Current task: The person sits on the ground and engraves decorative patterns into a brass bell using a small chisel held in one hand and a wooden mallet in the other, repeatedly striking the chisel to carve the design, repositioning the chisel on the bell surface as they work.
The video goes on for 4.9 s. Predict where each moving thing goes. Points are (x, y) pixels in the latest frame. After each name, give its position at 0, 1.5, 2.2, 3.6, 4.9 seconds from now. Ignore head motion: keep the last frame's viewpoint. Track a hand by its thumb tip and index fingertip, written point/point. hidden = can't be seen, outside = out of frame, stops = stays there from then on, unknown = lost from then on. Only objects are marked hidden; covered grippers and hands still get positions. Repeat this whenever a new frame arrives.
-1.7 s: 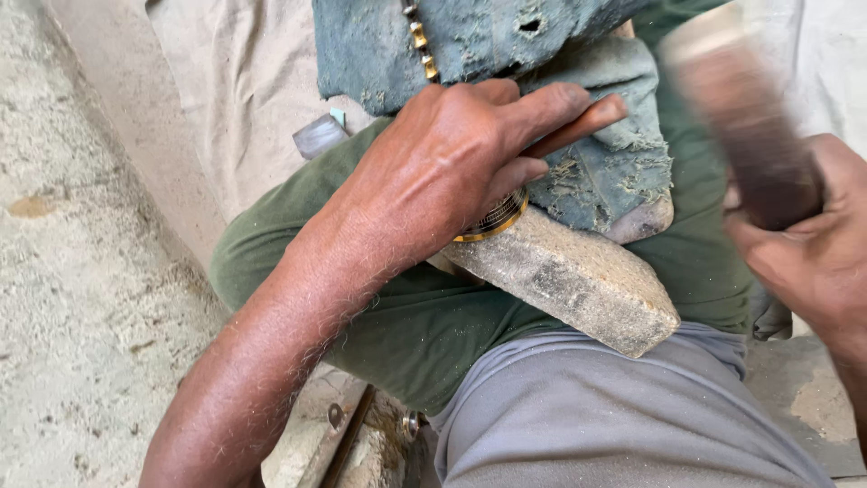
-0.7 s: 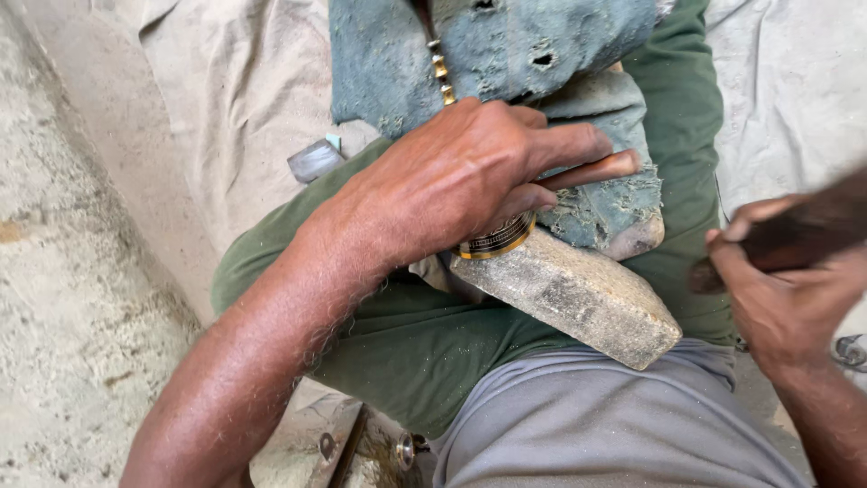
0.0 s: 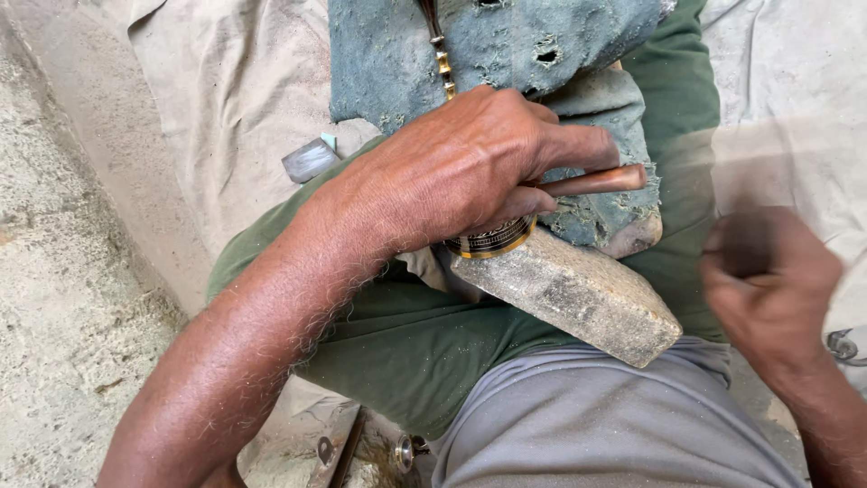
small brown chisel: (589, 183) (590, 192) (589, 174) (427, 160) (495, 109)
flat wooden mallet: (752, 203) (757, 217) (768, 185) (595, 134) outside
engraved brass bell with long stem: (488, 224) (487, 224) (488, 222) (492, 175) (501, 195)
left hand: (544, 205)/(600, 158) (542, 197)/(586, 170) (564, 186)/(580, 149) (444, 190)/(430, 129) (522, 152)/(498, 70)
right hand: (701, 244)/(716, 236) (721, 267)/(733, 250) (697, 260)/(713, 237) (637, 209)/(625, 170) (821, 162)/(866, 93)

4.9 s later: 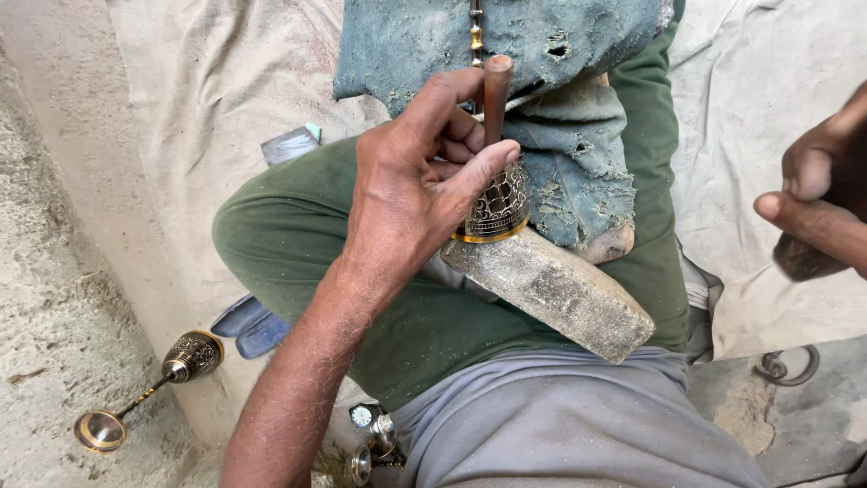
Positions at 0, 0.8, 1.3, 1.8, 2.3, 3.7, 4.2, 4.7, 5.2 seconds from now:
small brown chisel: (494, 106) (531, 117) (541, 119) (556, 123) (565, 129) (569, 132) (564, 134) (513, 100) (519, 101)
flat wooden mallet: (833, 217) (735, 65) outside outside (788, 99) outside outside outside outside
left hand: (516, 151)/(503, 68) (525, 163)/(521, 77) (532, 165)/(537, 81) (537, 169)/(544, 91) (540, 176)/(558, 92) (544, 177)/(574, 96) (535, 179)/(573, 94) (515, 155)/(520, 61) (526, 160)/(523, 63)
right hand: (764, 195)/(801, 138) (809, 169)/(817, 138) (806, 161)/(810, 133) (818, 164)/(819, 142) (847, 153)/(849, 134) (858, 185)/outside (838, 159)/(852, 171) (851, 183)/outside outside

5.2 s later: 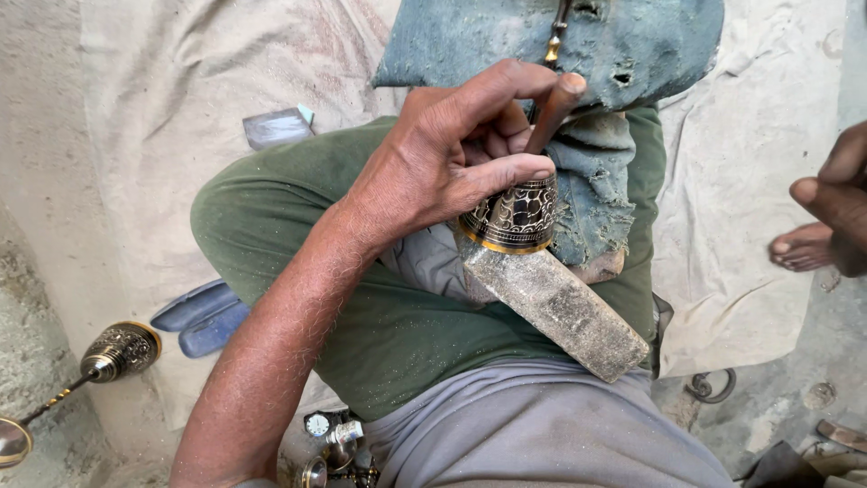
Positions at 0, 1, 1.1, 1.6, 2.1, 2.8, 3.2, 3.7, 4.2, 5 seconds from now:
small brown chisel: (550, 119) (590, 138) (594, 139) (602, 139) (606, 132) (564, 143) (399, 142) (463, 184) stops
flat wooden mallet: (851, 244) (843, 109) (843, 97) (833, 140) (818, 146) (793, 156) (775, 226) (720, 102) (619, 69) (593, 70)
engraved brass bell with long stem: (512, 206) (527, 212) (527, 213) (535, 210) (542, 207) (536, 202) (523, 192) (500, 188) (488, 185) (482, 190)
left hand: (544, 177)/(564, 83) (568, 190)/(595, 96) (568, 191)/(599, 92) (568, 190)/(612, 99) (576, 182)/(611, 103) (550, 176)/(565, 108) (432, 166)/(393, 110) (496, 200)/(457, 169) (495, 184)/(453, 145) (493, 188)/(458, 150)
right hand: (799, 179)/(819, 194) (743, 166)/(714, 181) (745, 166)/(720, 179) (752, 171)/(736, 177) (752, 181)/(747, 177) (782, 203)/(808, 182) (669, 215)/(707, 204) (632, 195)/(648, 186) (748, 93)/(753, 64) (767, 131)/(733, 72)

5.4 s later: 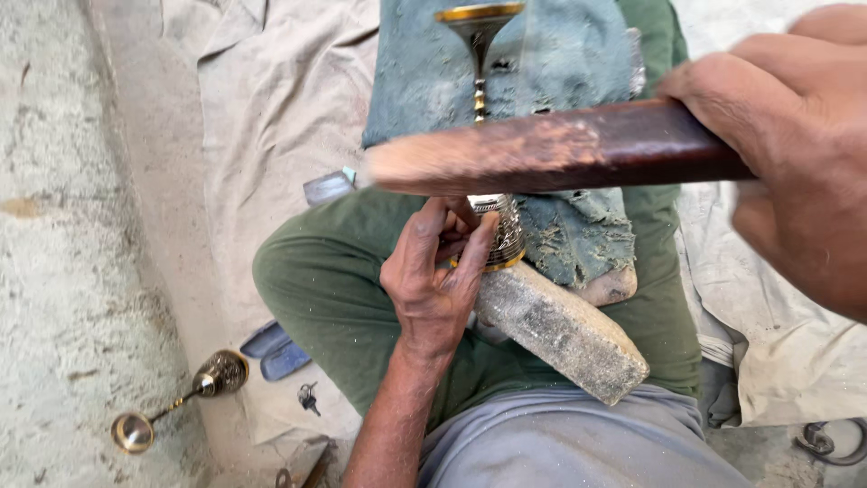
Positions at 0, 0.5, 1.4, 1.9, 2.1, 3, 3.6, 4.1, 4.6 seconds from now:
small brown chisel: (465, 213) (467, 211) (490, 208) (496, 207) (502, 209) (322, 265) (510, 158) (538, 165) (556, 169)
flat wooden mallet: (569, 149) (583, 138) (654, 156) (669, 147) (677, 170) (685, 129) (835, 235) outside (844, 140)
engraved brass bell with long stem: (490, 228) (488, 225) (496, 227) (498, 225) (500, 227) (493, 220) (502, 230) (519, 237) (530, 239)
left hand: (492, 223)/(457, 197) (490, 222)/(459, 184) (506, 224)/(486, 179) (508, 226)/(494, 175) (511, 227)/(498, 176) (329, 278)/(310, 248) (517, 206)/(514, 127) (533, 207)/(530, 130) (544, 211)/(549, 137)
right hand: (727, 148)/(680, 89) (724, 142)/(695, 99) (774, 163)/(755, 129) (800, 167)/(789, 129) (762, 184)/(778, 145) (596, 217)/(614, 207) (753, 232)/(795, 230) (819, 184)/outside (826, 197)/outside

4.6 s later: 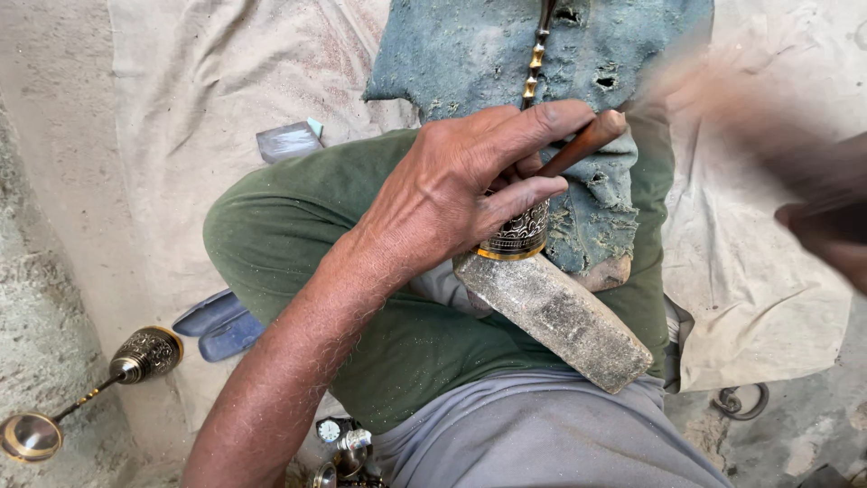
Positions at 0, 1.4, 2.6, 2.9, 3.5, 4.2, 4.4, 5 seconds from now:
small brown chisel: (578, 148) (595, 162) (600, 168) (583, 136) (597, 158) (592, 159) (530, 118) (563, 165)
flat wooden mallet: (786, 142) (795, 161) (808, 182) (856, 270) outside (787, 181) (802, 274) (814, 207)
left hand: (555, 192)/(581, 111) (568, 205)/(606, 122) (568, 203)/(610, 131) (562, 183)/(604, 91) (563, 202)/(613, 126) (561, 196)/(613, 115) (530, 178)/(524, 94) (552, 202)/(568, 141)
right hand: (763, 193)/(798, 211) (827, 194)/(836, 237) (842, 218)/(857, 257) (833, 224)/(854, 247) (826, 216)/(848, 221) (774, 220)/(799, 224) (737, 243)/(772, 235) (749, 227)/(804, 172)

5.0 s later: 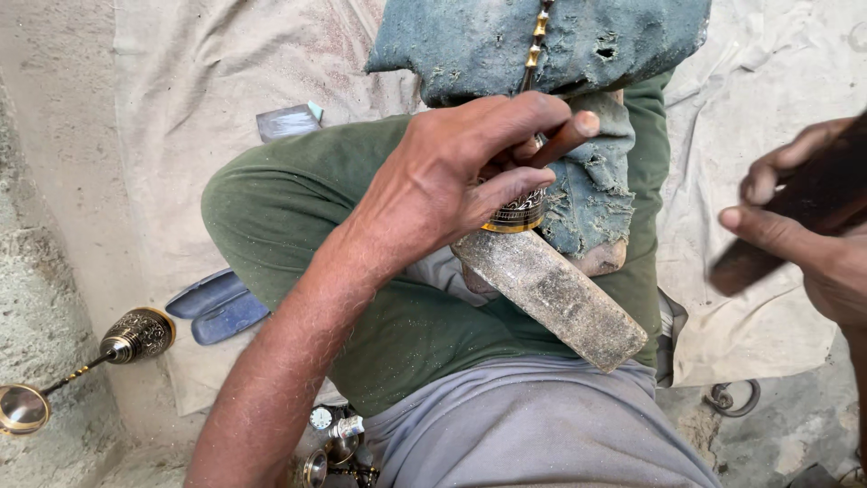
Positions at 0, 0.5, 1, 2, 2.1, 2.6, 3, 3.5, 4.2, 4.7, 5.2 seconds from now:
small brown chisel: (561, 144) (585, 152) (578, 145) (565, 126) (563, 128) (561, 123) (557, 121) (556, 117) (552, 112) (537, 115) (557, 126)
flat wooden mallet: (806, 197) (741, 142) (749, 112) (786, 70) (713, 52) (745, 39) (763, 35) (753, 79) outside outside outside
left hand: (549, 182)/(566, 119) (552, 189)/(585, 119) (548, 187)/(586, 113) (548, 168)/(572, 92) (548, 170)/(571, 94) (545, 166)/(562, 89) (548, 165)/(563, 84) (545, 159)/(558, 79) (546, 157)/(547, 78) (538, 154)/(539, 79) (547, 167)/(561, 98)
right hand: (743, 217)/(796, 162) (774, 205)/(783, 175) (785, 198)/(791, 174) (771, 148)/(781, 118) (754, 117)/(771, 87) (730, 128)/(744, 71) (742, 116)/(766, 82) (840, 130)/(847, 115) (841, 102)/(851, 99) (848, 121)/(854, 129) (856, 150)/outside

